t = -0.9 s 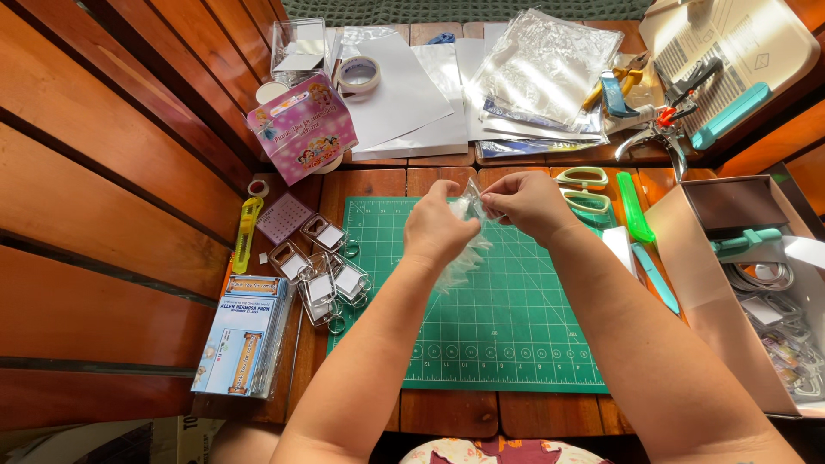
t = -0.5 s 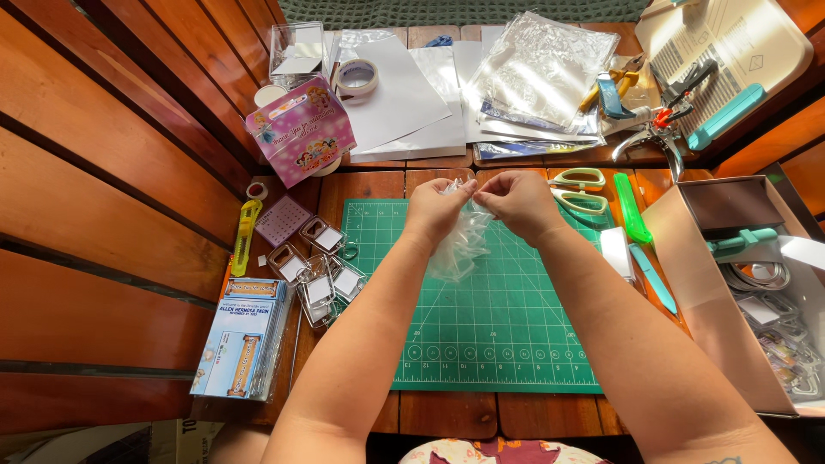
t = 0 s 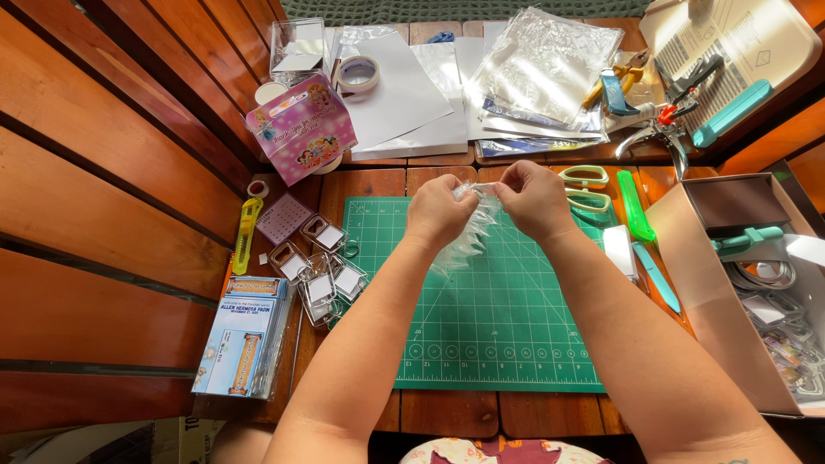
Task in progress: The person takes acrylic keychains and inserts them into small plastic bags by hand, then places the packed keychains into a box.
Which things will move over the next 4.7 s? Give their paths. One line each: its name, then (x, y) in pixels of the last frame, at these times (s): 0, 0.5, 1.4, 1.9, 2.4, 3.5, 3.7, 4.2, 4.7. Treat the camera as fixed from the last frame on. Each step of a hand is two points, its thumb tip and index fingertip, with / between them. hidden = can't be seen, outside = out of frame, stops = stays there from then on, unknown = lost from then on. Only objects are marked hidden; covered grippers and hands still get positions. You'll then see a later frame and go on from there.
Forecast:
bunch of crumpled clear plastic bags: (464, 241) (473, 247) (445, 239) (438, 254) (447, 254) (459, 261) (458, 266) (454, 271) (534, 286)
clear acrylic keychain: (467, 192) (476, 196) (625, 202) (782, 318) hidden (780, 314) stops
left hand: (473, 195)/(467, 198) (492, 198)/(486, 201) (428, 199)/(413, 222) (422, 231)/(411, 234) (431, 204)/(423, 221) (456, 233)/(462, 215) (442, 237)/(456, 225) (449, 206)/(437, 223) (531, 244)/(512, 259)
right hand: (494, 189)/(496, 187) (480, 204)/(479, 204) (655, 203)/(660, 205) (791, 330)/(809, 323) (701, 259)/(714, 251) (567, 246)/(571, 227) (640, 269)/(644, 248) (563, 285)/(569, 266) (560, 256)/(533, 238)

